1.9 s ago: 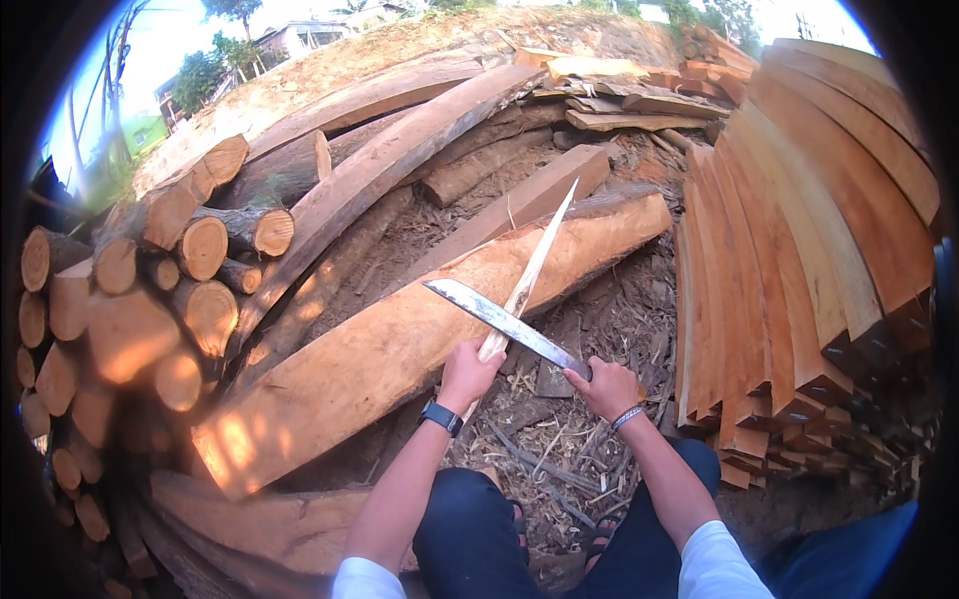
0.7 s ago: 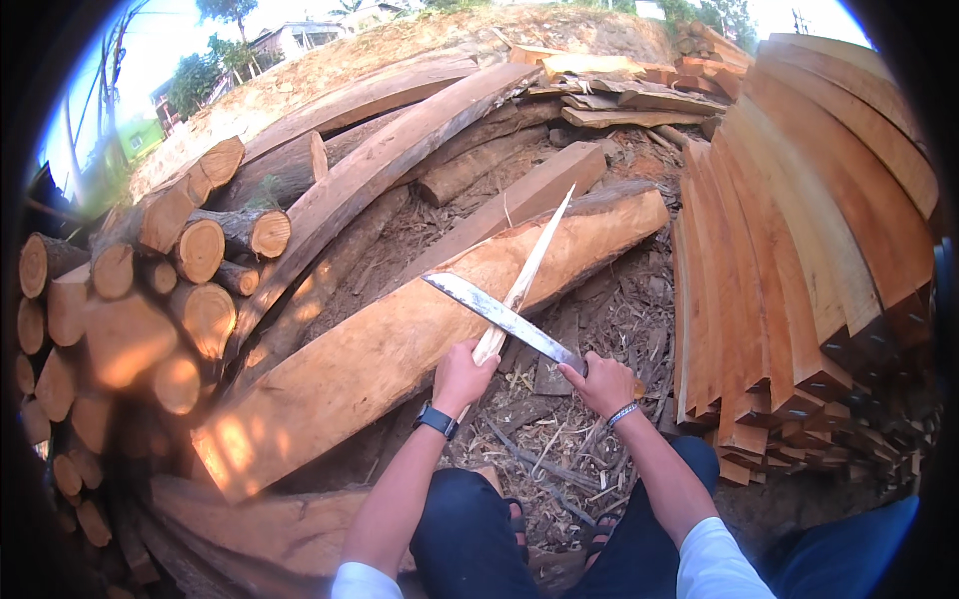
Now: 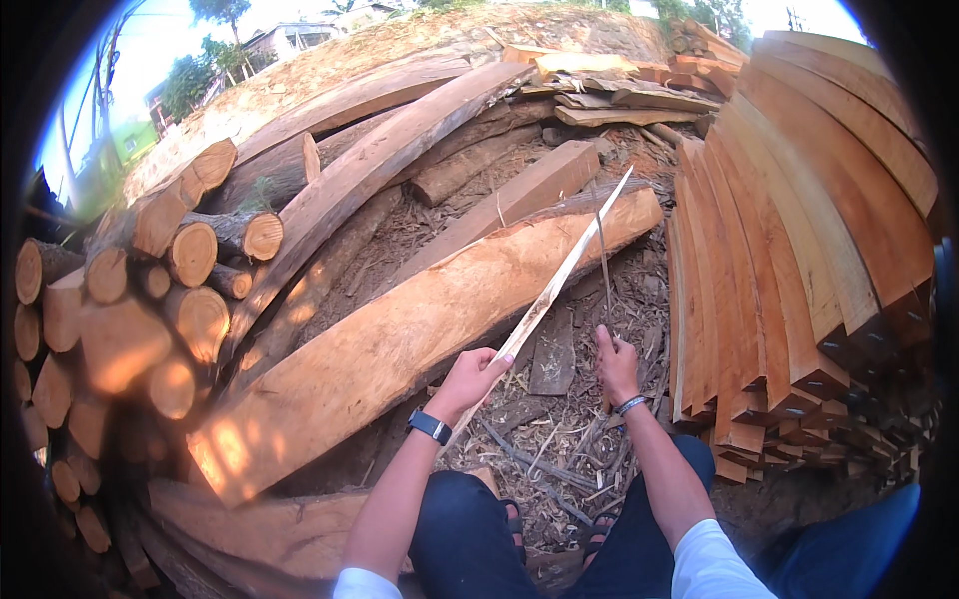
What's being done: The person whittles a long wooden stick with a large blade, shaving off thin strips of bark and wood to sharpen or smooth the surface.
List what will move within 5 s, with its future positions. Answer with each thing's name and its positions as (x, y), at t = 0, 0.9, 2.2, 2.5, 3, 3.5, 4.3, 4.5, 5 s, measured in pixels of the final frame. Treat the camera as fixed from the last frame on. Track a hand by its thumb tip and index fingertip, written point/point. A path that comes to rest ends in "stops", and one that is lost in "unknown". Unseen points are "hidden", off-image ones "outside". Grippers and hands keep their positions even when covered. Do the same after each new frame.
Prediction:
long pale wooden stick: (529, 323) (480, 260) (468, 272) (472, 271) (473, 266) (462, 267) (412, 315) (412, 318) (415, 328)
large steel machete: (607, 292) (613, 276) (590, 283) (588, 283) (577, 286) (573, 285) (572, 283) (571, 283) (566, 289)
left hand: (510, 357)/(508, 369) (478, 320)/(493, 339) (465, 327)/(487, 332) (468, 326)/(490, 331) (468, 327)/(486, 327) (460, 324)/(482, 328) (411, 335)/(432, 357) stops
right hand: (600, 329)/(600, 359) (587, 343)/(594, 361) (577, 350)/(588, 369) (576, 351)/(585, 368) (571, 356)/(584, 371) stops

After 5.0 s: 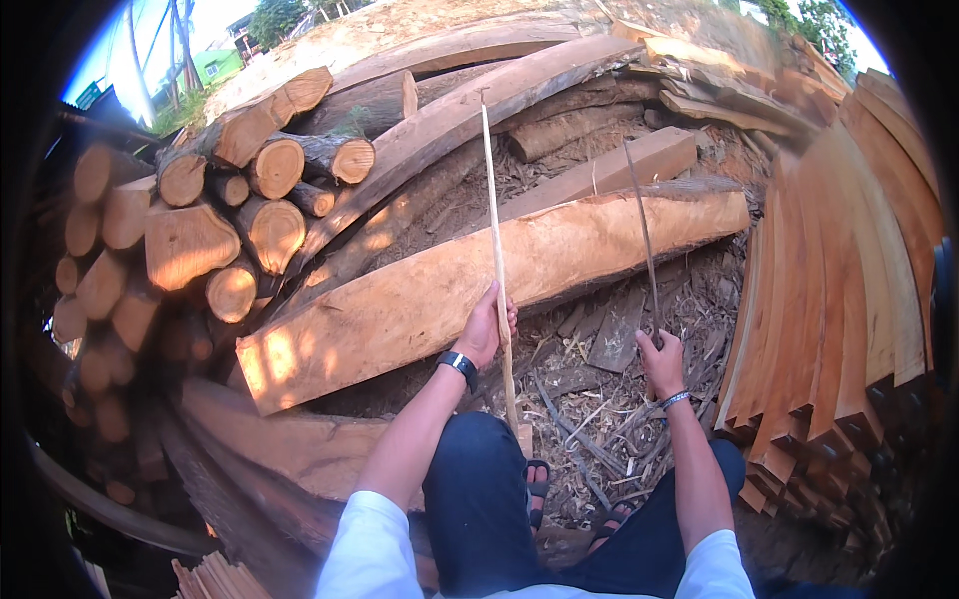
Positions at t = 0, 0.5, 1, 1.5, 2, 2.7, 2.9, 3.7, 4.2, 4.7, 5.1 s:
long pale wooden stick: (499, 270) (483, 274) (447, 281) (473, 263) (519, 302) (547, 315) (550, 322) (563, 320) (542, 330) (536, 338) (531, 344)
large steel machete: (650, 265) (641, 272) (621, 281) (604, 266) (628, 289) (614, 354) (635, 346) (645, 346) (559, 356) (567, 361) (571, 361)
left hand: (491, 281)/(506, 306) (471, 258)/(488, 276) (400, 176)/(426, 199) (378, 168)/(418, 191) (434, 239)/(471, 271) (521, 259)/(529, 271) (529, 261)/(532, 272) (515, 276)/(518, 283) (498, 307)/(500, 310) (512, 334)/(512, 330) (526, 347)/(526, 339)
right hand: (637, 333)/(647, 351) (632, 334)/(644, 352) (622, 338)/(635, 352) (620, 342)/(632, 353) (640, 362)/(651, 374) (628, 416)/(636, 431) (635, 411)/(639, 427) (630, 399)/(636, 421) (587, 411)/(582, 435) stops

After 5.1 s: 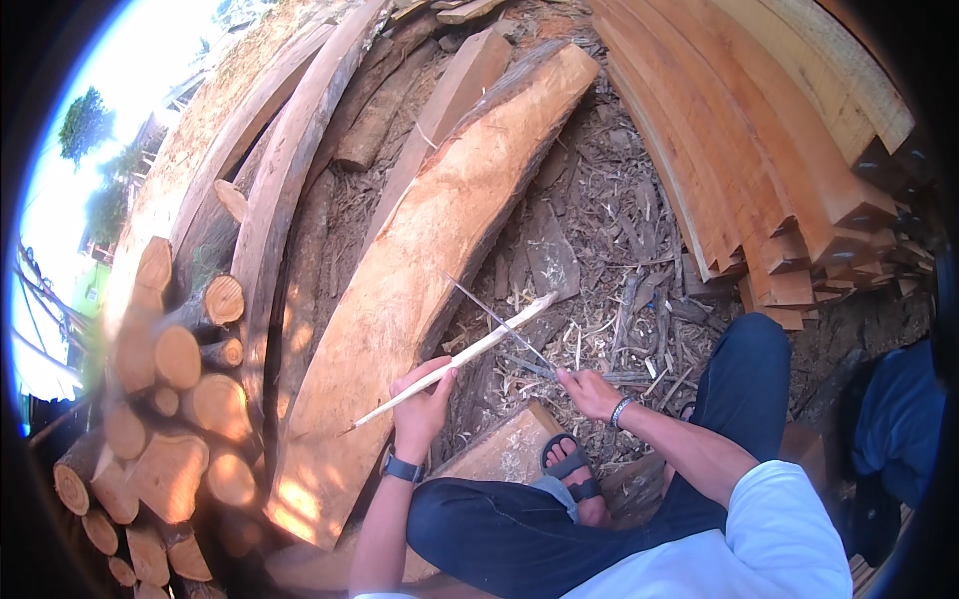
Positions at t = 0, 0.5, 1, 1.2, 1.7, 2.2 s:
long pale wooden stick: (454, 362) (463, 358) (457, 335) (465, 338) stops
large steel machete: (514, 334) (509, 330) (533, 308) (532, 307) (513, 325) (534, 307)
left hand: (451, 371)/(446, 361) (460, 364)/(455, 355) (480, 332)/(477, 325) (491, 334)/(487, 326) (487, 344)/(484, 337) (490, 341)/(485, 336)
right hand: (558, 371)/(578, 397) (554, 367)/(576, 395) (569, 350)/(582, 386) (568, 351)/(579, 384) (557, 361)/(577, 390) (565, 350)/(576, 383)

